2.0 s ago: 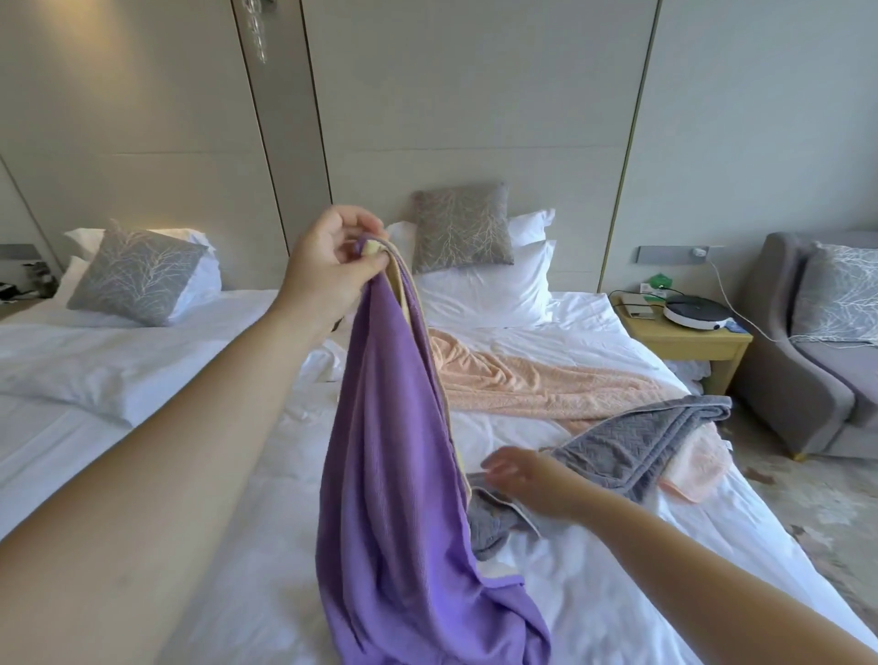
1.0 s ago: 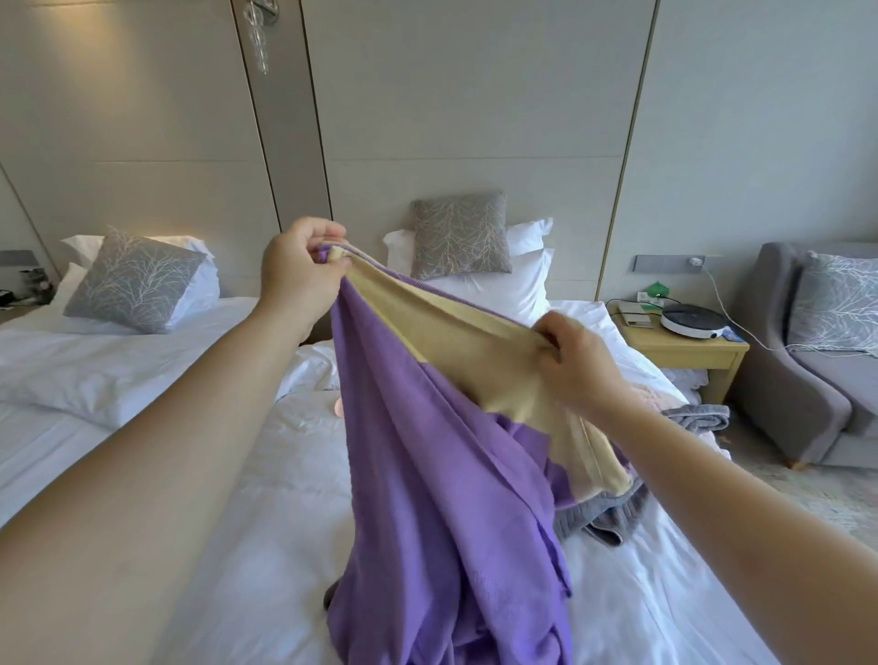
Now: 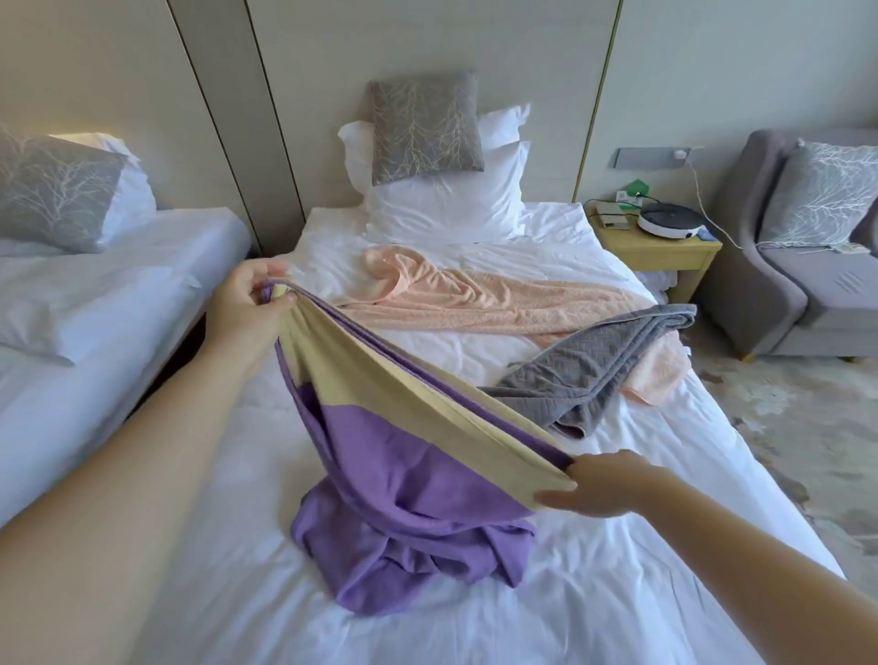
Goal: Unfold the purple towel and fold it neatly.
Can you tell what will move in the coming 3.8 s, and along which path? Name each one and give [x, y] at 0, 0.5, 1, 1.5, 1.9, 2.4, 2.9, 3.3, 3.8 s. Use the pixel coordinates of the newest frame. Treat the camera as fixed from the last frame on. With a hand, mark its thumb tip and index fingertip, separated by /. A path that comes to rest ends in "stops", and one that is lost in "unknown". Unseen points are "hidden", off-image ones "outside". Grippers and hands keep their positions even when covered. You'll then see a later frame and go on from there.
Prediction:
purple towel with yellow band: [412, 466] [392, 493] [393, 499] [405, 510] [385, 514] [366, 534] [396, 506] [432, 477] [437, 455]
left hand: [288, 295]/[288, 267] [255, 369]/[250, 337] [265, 378]/[261, 348] [325, 396]/[333, 365] [316, 397]/[323, 365] [274, 438]/[278, 404] [236, 385]/[227, 350] [263, 306]/[257, 276] [259, 243]/[249, 208]
right hand: [534, 509]/[566, 496] [566, 480]/[552, 465] [585, 465]/[576, 454] [509, 505]/[491, 491] [443, 488]/[429, 471] [441, 540]/[448, 550] [586, 469]/[577, 473] [655, 417]/[653, 428] [684, 344]/[672, 361]

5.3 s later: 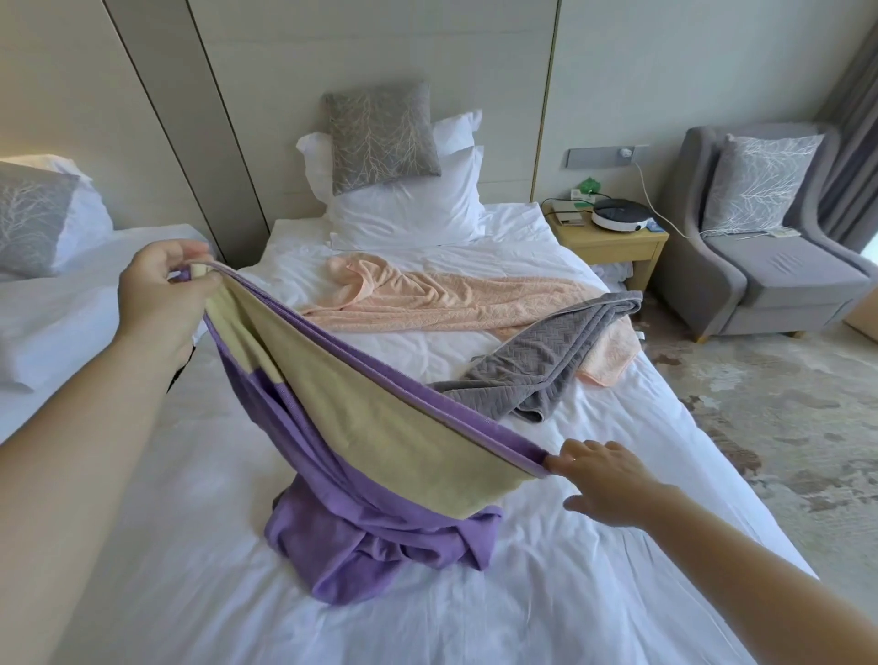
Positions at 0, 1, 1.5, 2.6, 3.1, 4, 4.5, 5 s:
purple towel with yellow band: [370, 459] [351, 442] [361, 429] [363, 432] [368, 433] [381, 427] [369, 425] [411, 268]
left hand: [213, 277]/[207, 247] [232, 219]/[228, 179] [271, 209]/[275, 163] [332, 216]/[342, 182] [332, 210]/[342, 185] [179, 237]/[178, 216] [150, 247]/[145, 232] outside
right hand: [557, 497]/[540, 461] [480, 468]/[465, 443] [450, 391]/[442, 373] [375, 327]/[371, 296] [367, 354]/[385, 353] [545, 403]/[594, 391] [553, 365]/[567, 352] outside

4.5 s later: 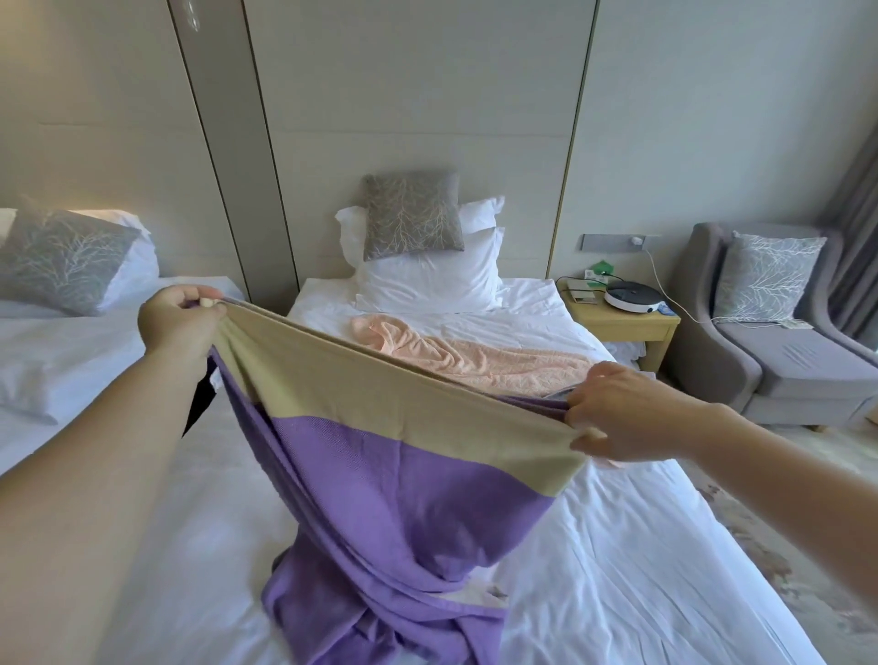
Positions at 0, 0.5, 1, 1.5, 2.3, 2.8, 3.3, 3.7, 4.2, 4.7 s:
purple towel with yellow band: [391, 487] [440, 330] [435, 317] [420, 337] [403, 219] [362, 558] outside outside outside [407, 643]
left hand: [218, 307]/[218, 295] [182, 108]/[172, 78] [208, 118]/[201, 106] [284, 258]/[283, 251] [238, 110]/[234, 87] [184, 597]/[187, 590] outside outside outside [318, 649]/[317, 615]
right hand: [568, 442]/[581, 431] [676, 123]/[685, 93] [664, 152]/[676, 135] [564, 268]/[568, 254] [585, 137]/[603, 109] [595, 630]/[586, 613] outside outside outside [508, 648]/[527, 614]

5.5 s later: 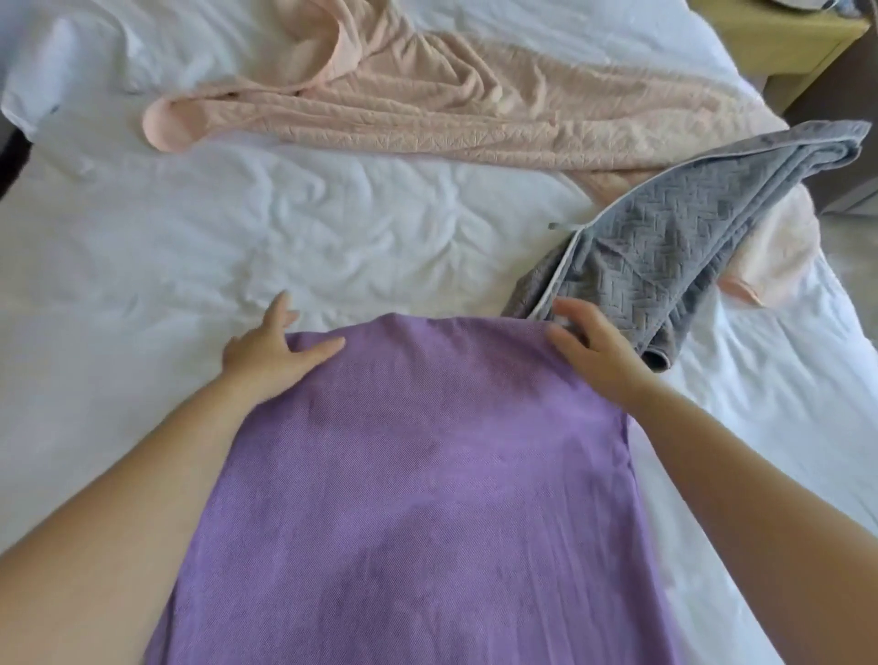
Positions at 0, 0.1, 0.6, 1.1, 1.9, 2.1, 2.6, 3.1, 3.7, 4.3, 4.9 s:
purple towel with yellow band: [425, 500] [421, 496] [420, 574] [404, 553] [435, 572] [435, 572] [414, 583] [409, 515] [417, 527] [413, 492] [413, 477]
gray textured towel: [665, 240] [665, 240] [617, 282] [432, 274] [520, 206] [534, 213] stops
left hand: [339, 333]/[287, 291] [358, 355]/[333, 301] [362, 507]/[374, 423] [313, 407]/[287, 337] [387, 416]/[377, 388] [372, 478]/[370, 416] [217, 366]/[236, 359] [301, 403]/[302, 366] [289, 462]/[291, 448] [269, 334]/[262, 322] [255, 323]/[250, 317]
right hand: [547, 333]/[552, 305] [515, 359]/[508, 327] [509, 410]/[500, 400] [443, 145]/[446, 112] [542, 200]/[551, 156] [485, 387]/[489, 369] [612, 376]/[599, 371] [501, 399]/[475, 381] [574, 392]/[580, 358] [586, 363]/[587, 350] [606, 311]/[596, 314]

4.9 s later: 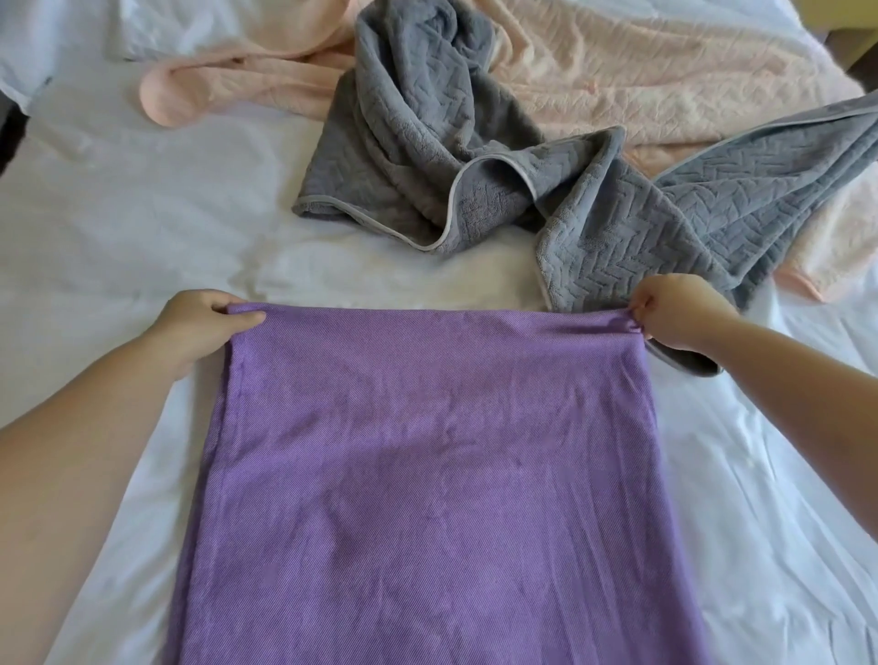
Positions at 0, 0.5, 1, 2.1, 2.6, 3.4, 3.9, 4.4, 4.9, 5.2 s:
purple towel with yellow band: [436, 494] [445, 485] [442, 490] [440, 479] [442, 471] [429, 510] [434, 492] [422, 577] outside outside
left hand: [265, 317]/[260, 310] [264, 307]/[257, 297] [256, 308]/[257, 300] [242, 313]/[238, 300] [242, 305]/[237, 290] [277, 369]/[256, 332] [313, 335]/[299, 295] [309, 493]/[300, 440] outside outside
right hand: [648, 307]/[636, 310] [674, 281]/[637, 271] [647, 327]/[627, 343] [614, 320]/[632, 310] [614, 291]/[635, 288] [594, 388]/[628, 350] [571, 338]/[595, 302] [563, 521]/[588, 470] outside outside

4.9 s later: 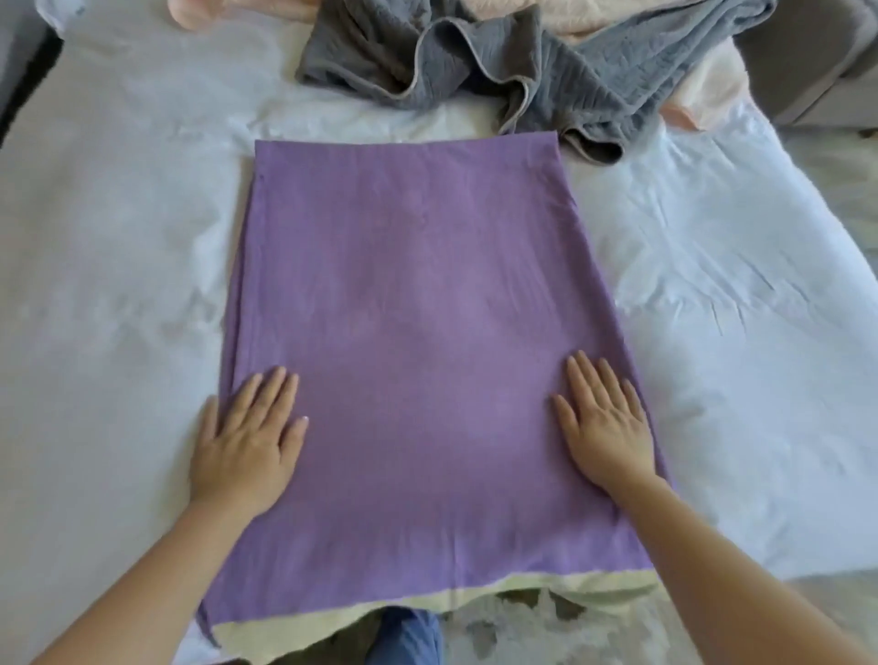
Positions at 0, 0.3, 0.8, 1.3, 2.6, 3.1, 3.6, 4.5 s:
purple towel with yellow band: [432, 370] [436, 402] [442, 445] [452, 506] [421, 258] [424, 251] [423, 240] [428, 230]
left hand: [302, 418]/[286, 388] [380, 550]/[361, 480] [250, 610]/[193, 579] outside [251, 134]/[246, 139] [269, 149]/[262, 146] [346, 162]/[336, 135] [388, 164]/[378, 141]
right hand: [558, 399]/[573, 359] [517, 506]/[525, 446] [615, 565]/[684, 521] outside/[671, 659] [557, 138]/[552, 129] [546, 136]/[550, 139] [482, 155]/[492, 134] [541, 138]/[536, 131]

